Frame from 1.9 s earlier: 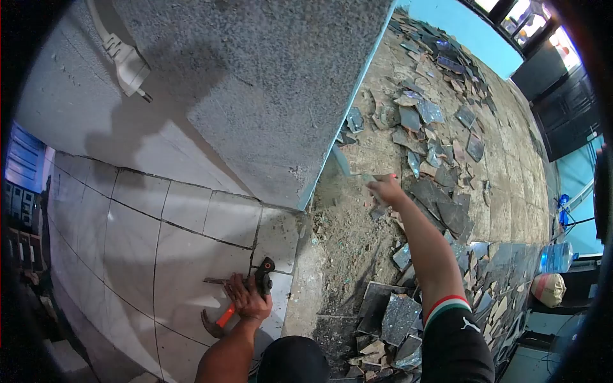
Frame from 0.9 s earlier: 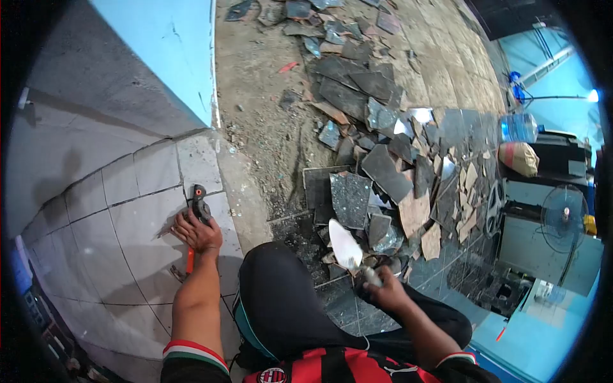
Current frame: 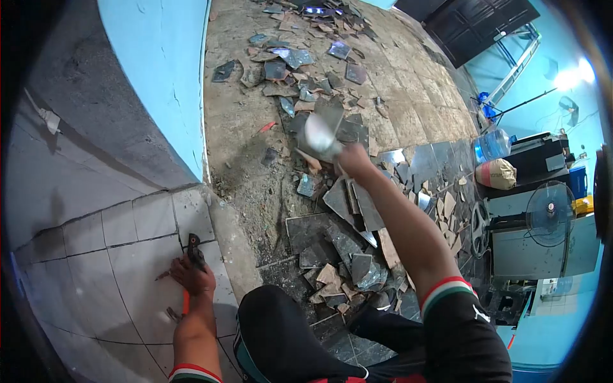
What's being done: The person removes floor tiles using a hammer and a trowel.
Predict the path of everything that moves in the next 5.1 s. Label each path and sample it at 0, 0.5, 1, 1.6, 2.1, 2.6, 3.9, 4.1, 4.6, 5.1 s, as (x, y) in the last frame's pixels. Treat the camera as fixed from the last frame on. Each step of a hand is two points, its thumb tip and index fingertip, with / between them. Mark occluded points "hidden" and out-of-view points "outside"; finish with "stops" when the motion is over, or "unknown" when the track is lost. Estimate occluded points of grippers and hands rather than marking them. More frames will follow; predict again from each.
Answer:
metal trowel: (321, 140) (309, 225) (325, 266) (277, 158) (350, 169) (363, 321) (400, 250) (406, 227) (418, 175) (405, 238)
right hand: (335, 153)/(339, 158) (327, 254)/(331, 245) (333, 295)/(339, 284) (300, 174)/(300, 179) (360, 207)/(363, 209) (365, 337)/(368, 340) (398, 257)/(401, 261) (408, 233)/(412, 237) (414, 189)/(416, 187) (415, 261)/(419, 251)

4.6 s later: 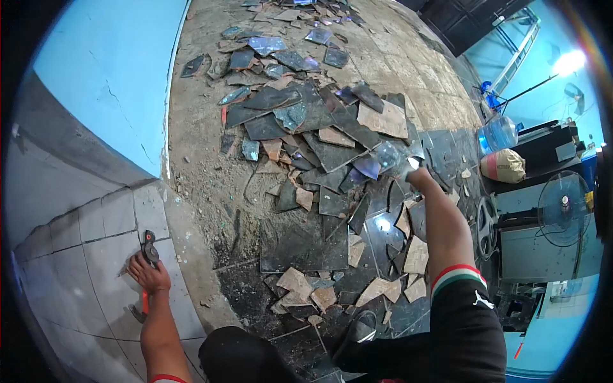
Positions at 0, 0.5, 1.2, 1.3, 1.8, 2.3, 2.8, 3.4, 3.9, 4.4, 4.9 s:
metal trowel: (410, 165) (390, 240) (311, 332) (315, 329) (325, 292) (331, 256) (333, 236) (363, 289) (353, 190) (348, 226) (308, 240)
left hand: (155, 262)/(138, 252) (154, 259)/(138, 250) (298, 346)/(304, 315) (298, 337)/(307, 307) (303, 299)/(317, 266) (305, 260)/(318, 222) (309, 240)/(321, 203) (351, 299)/(361, 270) (334, 192)/(342, 156) (323, 274)/(337, 232) (274, 254)/(265, 209)
right hand: (405, 182)/(408, 180) (402, 269)/(408, 257) (344, 342)/(332, 331) (346, 340)/(333, 328) (358, 308)/(345, 296) (362, 271)/(350, 258) (355, 257)/(347, 242) (389, 294)/(382, 285) (376, 205)/(373, 196) (376, 236)/(373, 226) (353, 247)/(342, 237)

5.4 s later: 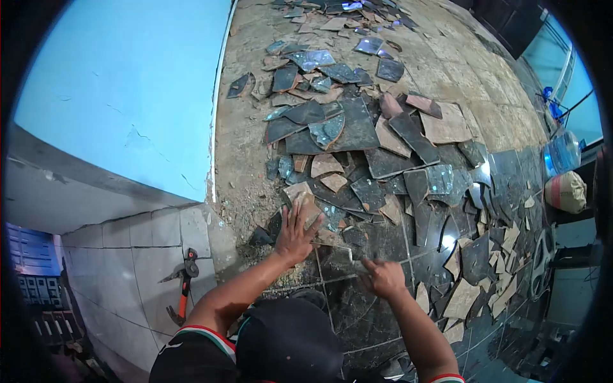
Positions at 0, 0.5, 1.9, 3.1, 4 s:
metal trowel: (341, 249) (305, 174) (368, 214) (374, 195) (376, 187)
left hand: (319, 243)/(325, 218) (290, 165)/(293, 127) (368, 226)/(358, 241) (380, 194)/(385, 204) (388, 199)/(387, 197)
right hand: (364, 279)/(365, 262) (321, 195)/(330, 188) (372, 225)/(371, 231) (373, 203)/(370, 207) (381, 207)/(374, 203)

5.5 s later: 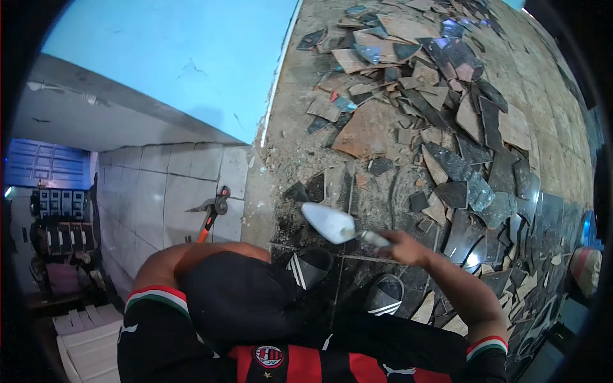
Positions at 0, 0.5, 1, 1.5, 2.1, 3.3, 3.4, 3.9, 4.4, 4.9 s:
metal trowel: (335, 225) (305, 228) (343, 93) (372, 224) (435, 153) (492, 171) (501, 161) (487, 182) (456, 260) (505, 57)
long speckled dark tile shard: (458, 175) (458, 175) (458, 175) (458, 175) hidden (465, 135) (465, 130) (455, 134) stops
left hand: (267, 272)/(264, 270) (278, 281)/(275, 278) (282, 275)/(279, 274) (281, 275)/(278, 273) (274, 257)/(272, 259) (365, 364)/(383, 359) (381, 363)/(402, 360) (384, 317)/(404, 308) (370, 315)/(391, 300) (372, 331)/(392, 315)
right hand: (376, 250)/(375, 241) (336, 226)/(341, 233) (360, 113)/(364, 115) (413, 212)/(410, 207) (468, 186)/(473, 179) (498, 188)/(498, 185) (506, 171)/(507, 170) (488, 208)/(488, 201) (476, 292)/(477, 286) (520, 97)/(519, 102)

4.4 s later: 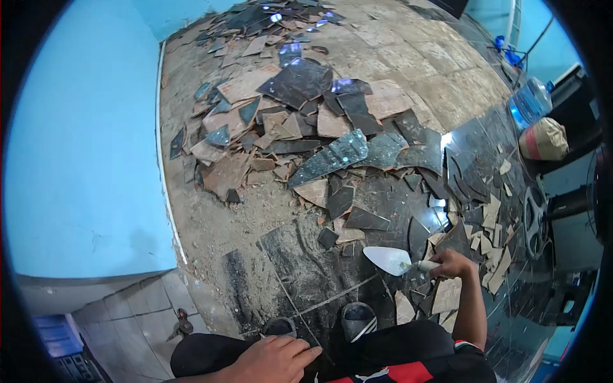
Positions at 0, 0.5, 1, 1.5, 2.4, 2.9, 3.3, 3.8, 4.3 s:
metal trowel: (393, 260) (316, 68) (325, 246) (322, 176) (303, 172) (310, 109) (372, 190) (473, 227) (433, 232)
left hand: (303, 368)/(316, 350) (319, 376)/(329, 357) (303, 371)/(318, 353) (313, 371)/(327, 350) (313, 365)/(323, 348) (309, 368)/(316, 352) (306, 357)/(318, 341) (315, 261)/(322, 249) (439, 255)/(448, 241)
right hand: (429, 272)/(429, 265) (349, 96)/(353, 99) (368, 243)/(371, 232) (354, 174)/(365, 166) (324, 164)/(336, 160) (343, 124)/(352, 138) (391, 222)/(394, 223) (456, 255)/(461, 255) (438, 270)/(437, 262)

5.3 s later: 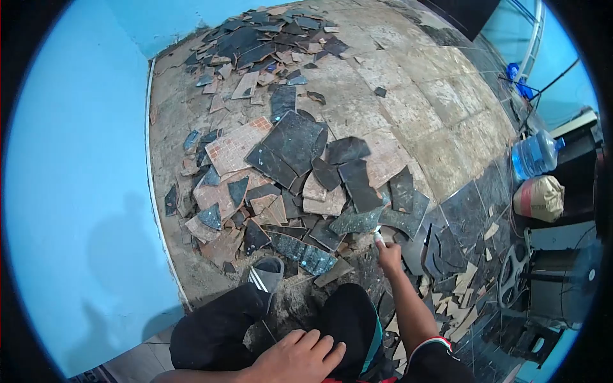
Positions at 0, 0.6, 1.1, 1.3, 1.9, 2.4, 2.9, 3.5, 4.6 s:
metal trowel: (377, 235) (321, 97) (315, 175) (307, 240) (287, 296) (294, 278) (286, 254) (280, 224) (305, 161)
long speckled dark tile shard: (302, 253) (302, 253) (302, 253) (302, 253) (302, 253) (302, 253) (301, 246) hidden (298, 232)
left hand: (326, 363)/(338, 345) (305, 311)/(311, 287) (312, 335)/(315, 313) (325, 372)/(330, 347) (347, 380)/(346, 367) outside/(337, 369) (315, 372)/(313, 349) (296, 336)/(296, 311) (308, 339)/(300, 313)
right hand: (377, 240)/(379, 248) (329, 96)/(329, 102) (330, 203)/(331, 209) (324, 272)/(326, 277) (301, 315)/(302, 318) (295, 307)/(302, 305) (286, 269)/(290, 268) (277, 235)/(282, 235) (311, 190)/(315, 190)

